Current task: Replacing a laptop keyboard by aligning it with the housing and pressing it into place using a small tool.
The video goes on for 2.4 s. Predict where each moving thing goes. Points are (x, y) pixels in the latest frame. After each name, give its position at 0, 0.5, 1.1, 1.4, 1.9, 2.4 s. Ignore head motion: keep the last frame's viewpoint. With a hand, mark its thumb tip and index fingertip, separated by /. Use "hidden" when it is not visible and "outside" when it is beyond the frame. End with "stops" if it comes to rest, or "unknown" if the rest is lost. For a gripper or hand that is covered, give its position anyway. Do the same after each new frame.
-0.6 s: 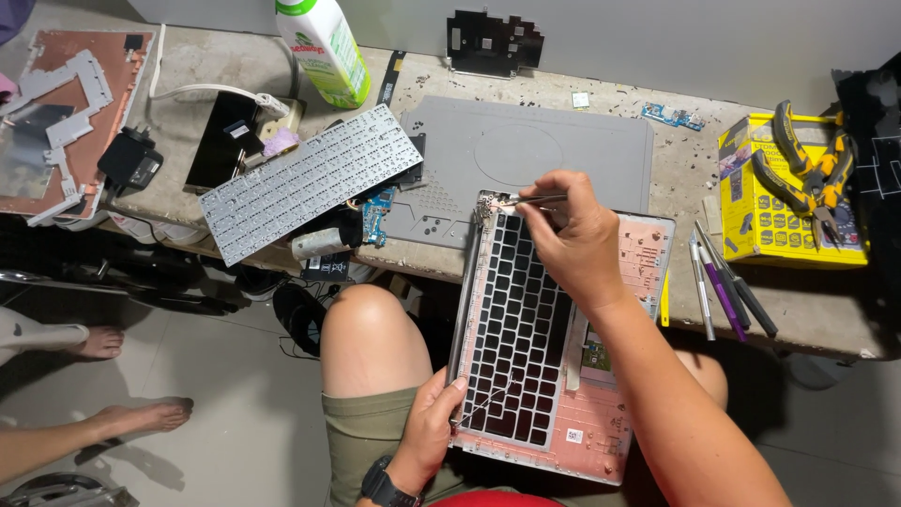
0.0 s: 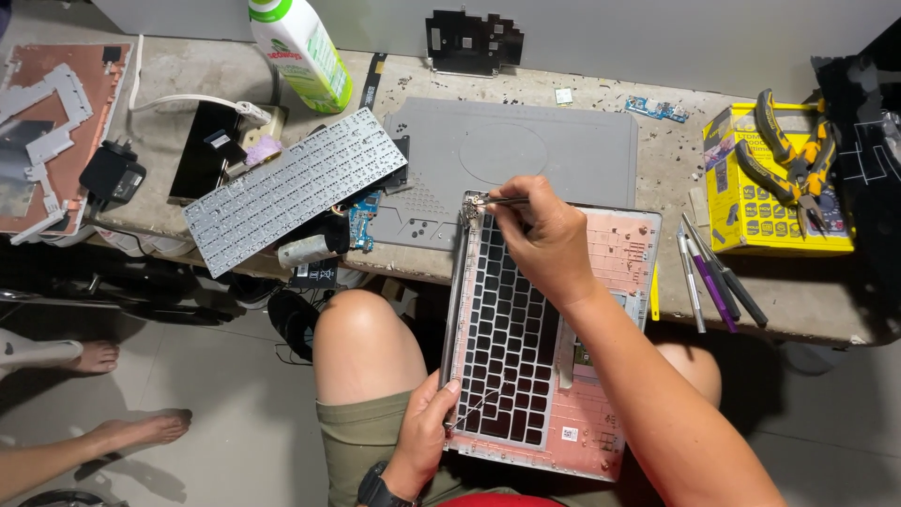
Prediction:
metal tweezers: (504, 200) (503, 202) (505, 201) (531, 181) (525, 181) (511, 197)
right hand: (493, 209)/(501, 195) (490, 209)/(498, 197) (490, 210)/(497, 196) (513, 192)/(543, 155) (508, 194)/(509, 180) (492, 207)/(497, 195)

